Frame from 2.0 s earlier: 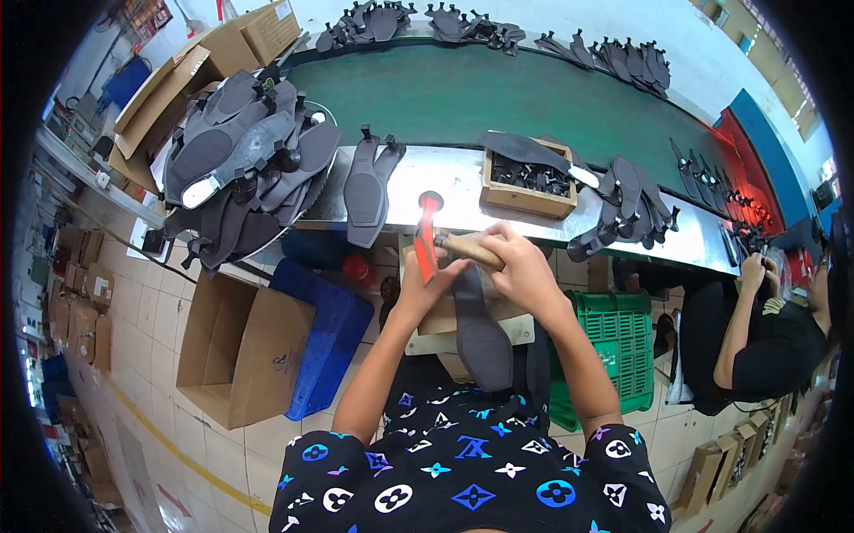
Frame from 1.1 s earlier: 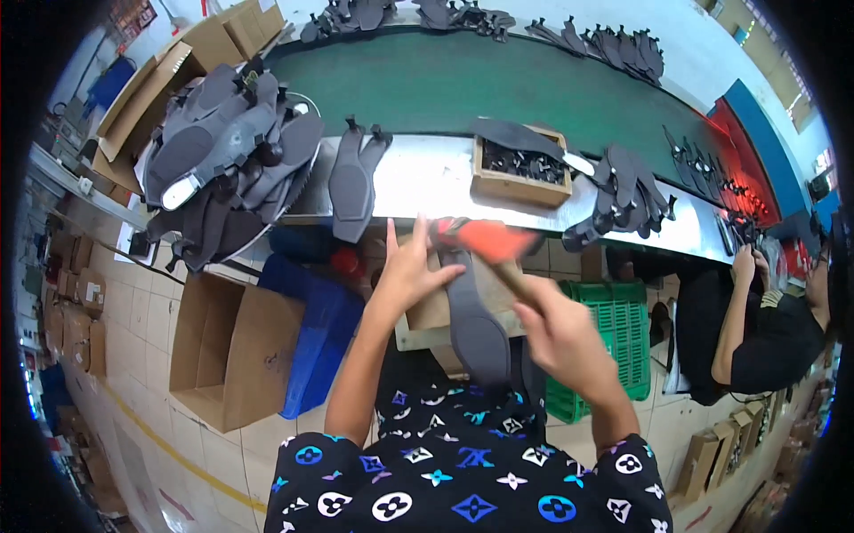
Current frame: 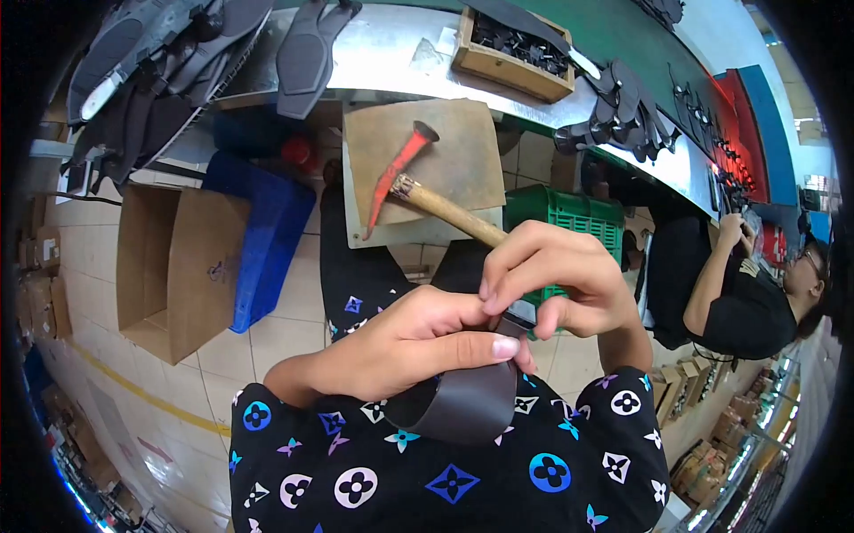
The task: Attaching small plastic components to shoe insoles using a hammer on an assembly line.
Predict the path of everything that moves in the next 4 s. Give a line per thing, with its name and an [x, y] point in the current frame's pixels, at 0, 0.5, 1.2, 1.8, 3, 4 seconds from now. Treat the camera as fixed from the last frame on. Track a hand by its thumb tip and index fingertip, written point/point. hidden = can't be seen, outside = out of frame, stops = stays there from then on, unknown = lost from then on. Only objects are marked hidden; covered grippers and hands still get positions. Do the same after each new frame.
red-headed hammer with wooden handle: [424, 197] [424, 197] [424, 197] [424, 197] [613, 249] [640, 175]
dark heeled shoe sole: [464, 393] [465, 352] [544, 292] [590, 253] stops
dark heeled shoe sole: [531, 27] [531, 27] [531, 27] [406, 44] [450, 206] [450, 206]
small black plastic heel tip: [522, 313] [507, 255] hidden hidden hidden hidden
left hand: [511, 342]/[526, 356] [511, 286]/[509, 227] [503, 201]/[502, 150] [453, 47]/outside [465, 14]/[455, 12] [523, 50]/[519, 48]
right hand: [539, 344]/[496, 302] [530, 368]/[498, 280] [598, 89]/[616, 68] [485, 149]/[541, 49] [589, 246]/[581, 238] [616, 150]/[604, 124]

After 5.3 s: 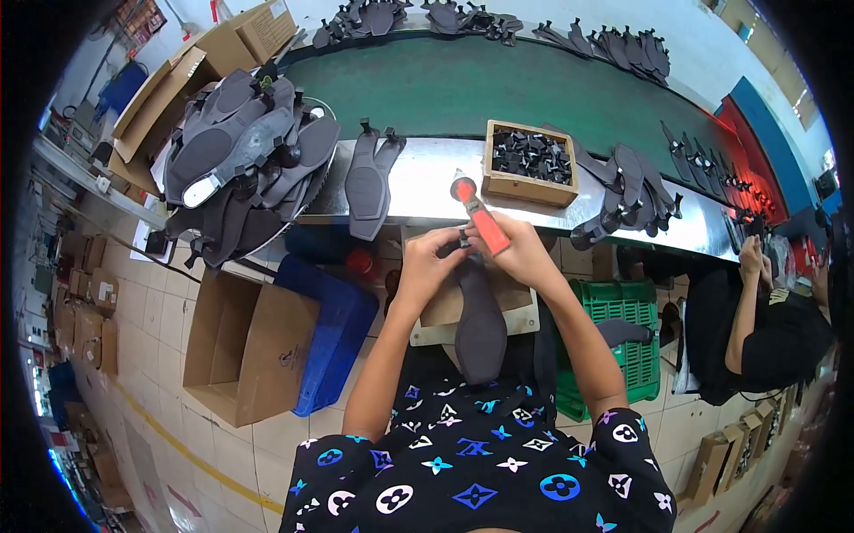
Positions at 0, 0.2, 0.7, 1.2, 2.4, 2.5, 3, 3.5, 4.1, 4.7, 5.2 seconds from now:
red-headed hammer with wooden handle: [483, 227] [478, 234] [482, 230] [538, 255] [489, 291] stops
dark heeled shoe sole: [479, 324] [479, 323] [479, 325] [477, 324] [494, 426] [490, 443] [488, 477] [499, 493] [497, 420] [485, 353] [372, 198]
small black plastic heel tip: [463, 240] [463, 241] [464, 243] [464, 245] [517, 353] [527, 374] [549, 427] [557, 435] hidden hidden hidden
left hand: [465, 252]/[460, 233] [465, 252]/[459, 232] [465, 255]/[464, 236] [464, 261]/[437, 211] [508, 372]/[515, 389] [513, 395]/[527, 407] [519, 446]/[530, 451] [521, 462]/[523, 455] [512, 375]/[516, 357] [503, 330]/[508, 328] [384, 168]/[384, 168]
right hand: [477, 244]/[475, 230] [481, 250]/[474, 230] [488, 252]/[488, 233] [518, 286]/[515, 250] [520, 344]/[504, 314] [535, 390]/[514, 362] [545, 441]/[543, 407] [557, 448]/[539, 409] [523, 353]/[506, 334] [554, 296]/[552, 278] [629, 224]/[629, 215]

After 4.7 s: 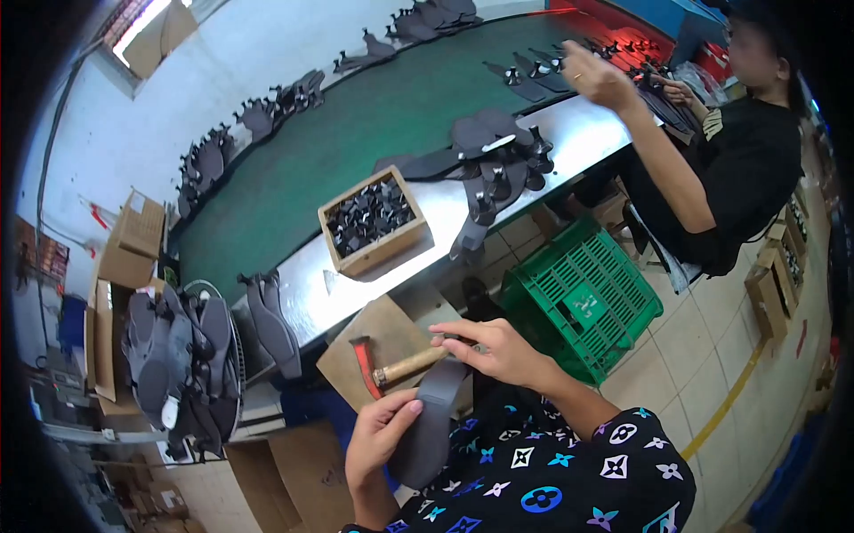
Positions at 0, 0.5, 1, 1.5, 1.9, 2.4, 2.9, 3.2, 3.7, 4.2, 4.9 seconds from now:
red-headed hammer with wooden handle: [398, 369] [398, 369] [398, 369] [398, 369] [398, 369] [398, 369] [498, 350] [478, 332] [572, 372] [548, 315] [441, 316]
dark heeled shoe sole: [430, 420] [273, 347] [266, 350] stops
dark heeled shoe sole: hidden hidden [393, 145] [348, 244] [328, 247] [397, 418] [398, 388] [454, 364] [406, 378] stops
dark shoe sole with silver shank: hidden hidden hidden [510, 136] [527, 103] [295, 285] stops
small black plastic heel tip: hidden hidden hidden hidden hidden hidden hidden hidden hidden [360, 219] [383, 363]
left hand: [419, 404]/[429, 394] [259, 328]/[263, 324] [310, 260]/[290, 241] [286, 266]/[274, 257] [327, 285]/[322, 282] [359, 363]/[344, 319] [384, 352]/[372, 341] [414, 355]/[417, 350] [352, 339]/[327, 323] [356, 231]/[360, 229] [373, 371]/[363, 357]
right hand: [449, 345]/[438, 328] [488, 214]/[487, 201] [402, 160]/[406, 154] [511, 125]/[524, 122] [550, 105]/[552, 97] [357, 327]/[317, 316] [417, 358]/[428, 324] [514, 339]/[513, 343] [551, 378]/[561, 385] [524, 321]/[529, 338] [388, 372]/[382, 349]

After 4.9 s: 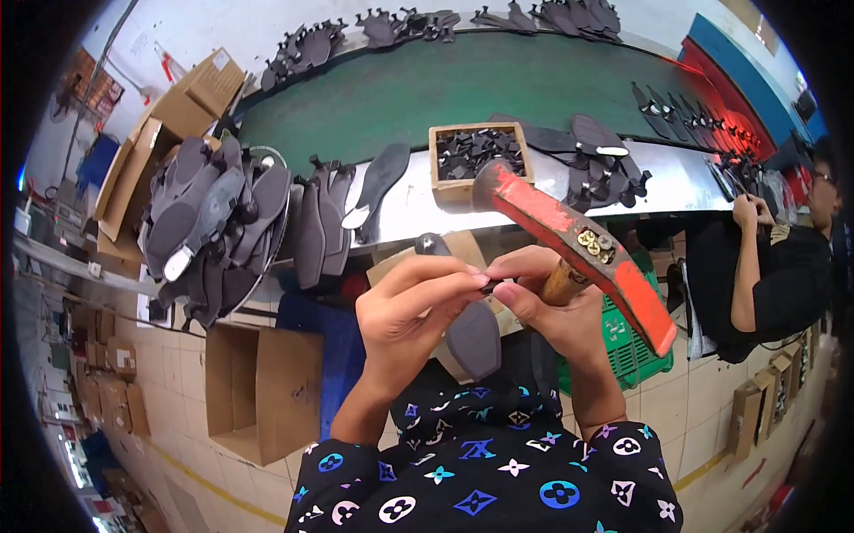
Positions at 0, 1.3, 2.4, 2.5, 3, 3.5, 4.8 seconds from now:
red-headed hammer with wooden handle: [576, 260] [432, 244] [577, 256] [470, 281] [445, 308] [416, 335] [445, 272]
dark heeled shoe sole: [467, 326] [466, 327] [462, 324] [464, 320] [460, 431] [463, 479] [470, 328]
small black plastic heel tip: [491, 284] hidden [436, 250] [438, 263] [456, 364] [496, 422] hidden
left hand: [472, 289]/[477, 269] [438, 259]/[434, 241] [441, 274]/[419, 229] [444, 276]/[435, 244] [456, 391]/[470, 388] [474, 457]/[479, 450] [437, 281]/[416, 248]
right hand: [496, 294]/[495, 270] [457, 252]/[448, 239] [514, 309]/[502, 275] [476, 297]/[465, 269] [475, 309]/[454, 290] [492, 438]/[475, 413] [477, 307]/[478, 285]

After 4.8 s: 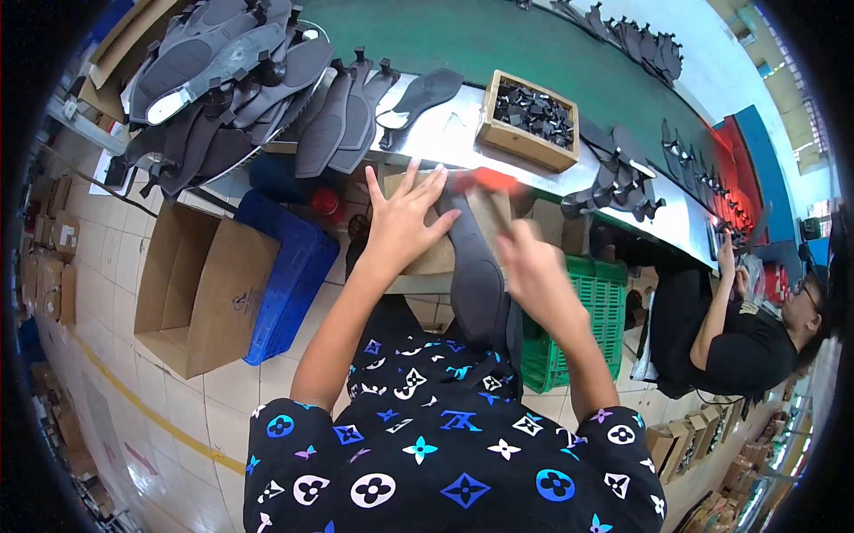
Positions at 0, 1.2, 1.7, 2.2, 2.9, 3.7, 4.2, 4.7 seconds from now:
red-headed hammer with wooden handle: [496, 203] [483, 247] [483, 247] [483, 247] [505, 307] [584, 300] [673, 220] [644, 234]
dark heeled shoe sole: [475, 273] [535, 328] [588, 316] [599, 301] stops
dark heeled shoe sole: hidden hidden hidden [640, 153] [439, 229] [459, 262] stops
small black plastic heel tip: hidden hidden hidden hidden hidden hidden [549, 186] [525, 259]
left hand: [454, 214]/[443, 173] [567, 261]/[572, 218] [584, 295]/[591, 264] [541, 224]/[543, 162] [389, 163]/[360, 125] [508, 116]/[501, 109] [544, 178]/[532, 133] [521, 263]/[516, 206]
right hand: [527, 248]/[532, 227] [578, 329]/[563, 318] [615, 319]/[615, 316] [628, 140]/[635, 150] [518, 331]/[527, 327] [553, 295]/[551, 284] [610, 228]/[599, 201] [527, 271]/[524, 246]

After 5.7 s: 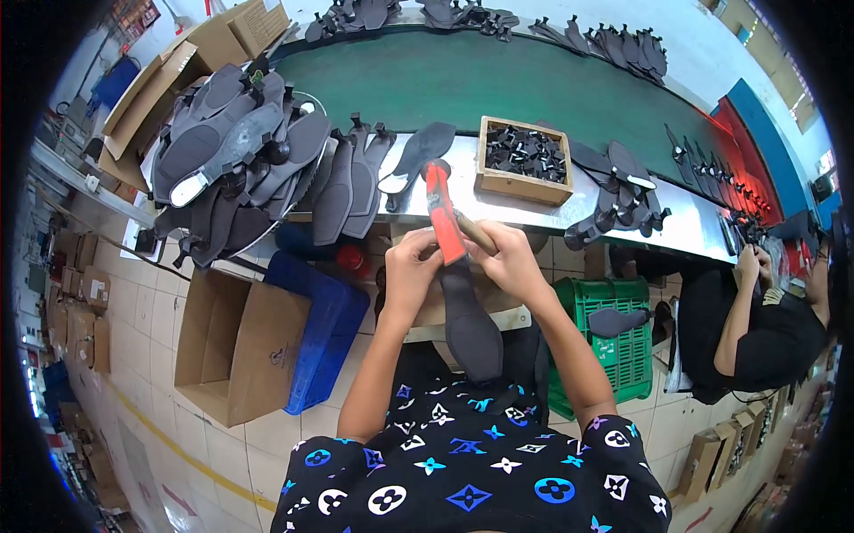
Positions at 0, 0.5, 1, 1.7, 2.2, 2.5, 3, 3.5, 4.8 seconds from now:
red-headed hammer with wooden handle: [454, 220] [440, 229] [507, 250] [512, 268] [470, 286] stops
dark heeled shoe sole: [468, 324] [474, 329] [472, 324] [477, 329] [486, 427] [481, 466] [473, 489] [491, 465] [511, 408]
small black plastic heel tip: hidden hidden [455, 245] [460, 253] [499, 351] [523, 402] [531, 436] [515, 384] hidden
left hand: [453, 248]/[445, 233] [450, 254]/[447, 234] [457, 263]/[447, 230] [456, 271]/[454, 252] [495, 377]/[507, 385] [506, 425]/[522, 439] [503, 460]/[503, 464] [509, 410]/[497, 413] [561, 353]/[552, 367]
right hand: [468, 246]/[466, 233] [471, 253]/[468, 235] [521, 306]/[522, 268] [517, 313]/[518, 282] [510, 341]/[495, 319] [525, 415]/[509, 391] [530, 455]/[521, 416] [518, 405]/[486, 357] [573, 347]/[552, 315]

